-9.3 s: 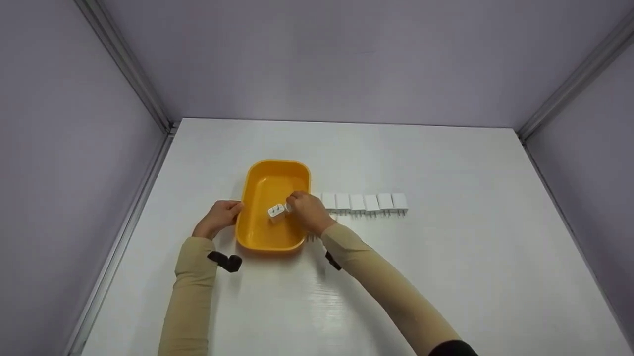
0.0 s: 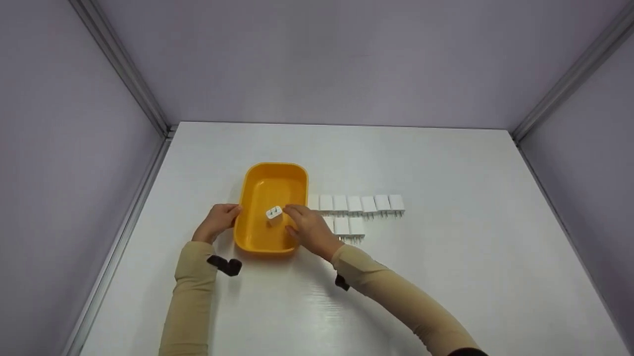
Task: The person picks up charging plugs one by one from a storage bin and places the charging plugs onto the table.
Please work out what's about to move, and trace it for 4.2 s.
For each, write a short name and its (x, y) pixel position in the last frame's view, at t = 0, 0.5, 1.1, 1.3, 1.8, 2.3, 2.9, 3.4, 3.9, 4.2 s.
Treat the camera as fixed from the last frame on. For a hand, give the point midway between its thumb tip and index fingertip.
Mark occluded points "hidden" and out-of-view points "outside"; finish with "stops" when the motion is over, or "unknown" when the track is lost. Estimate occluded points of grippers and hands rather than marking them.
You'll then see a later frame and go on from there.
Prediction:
white charging plug: (274, 215) (274, 215) (274, 214) (273, 215) (272, 216) (272, 217) (273, 218) (277, 216) (283, 214) (289, 211)
right hand: (286, 216) (280, 210) (276, 205) (275, 205) (274, 207) (271, 214) (273, 217) (281, 211) (288, 211) (294, 210)

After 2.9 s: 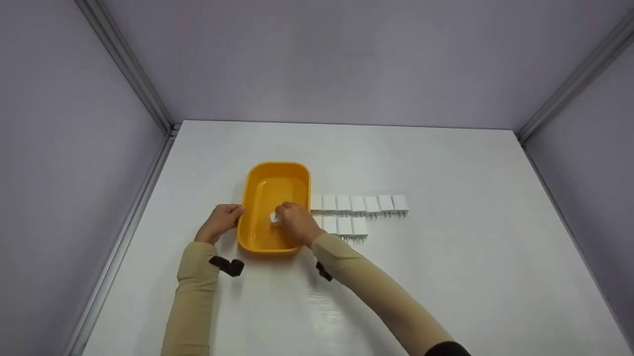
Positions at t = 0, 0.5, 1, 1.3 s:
white charging plug: (276, 218) (280, 216) (286, 213) (292, 211)
right hand: (276, 216) (285, 211) (291, 211) (298, 210)

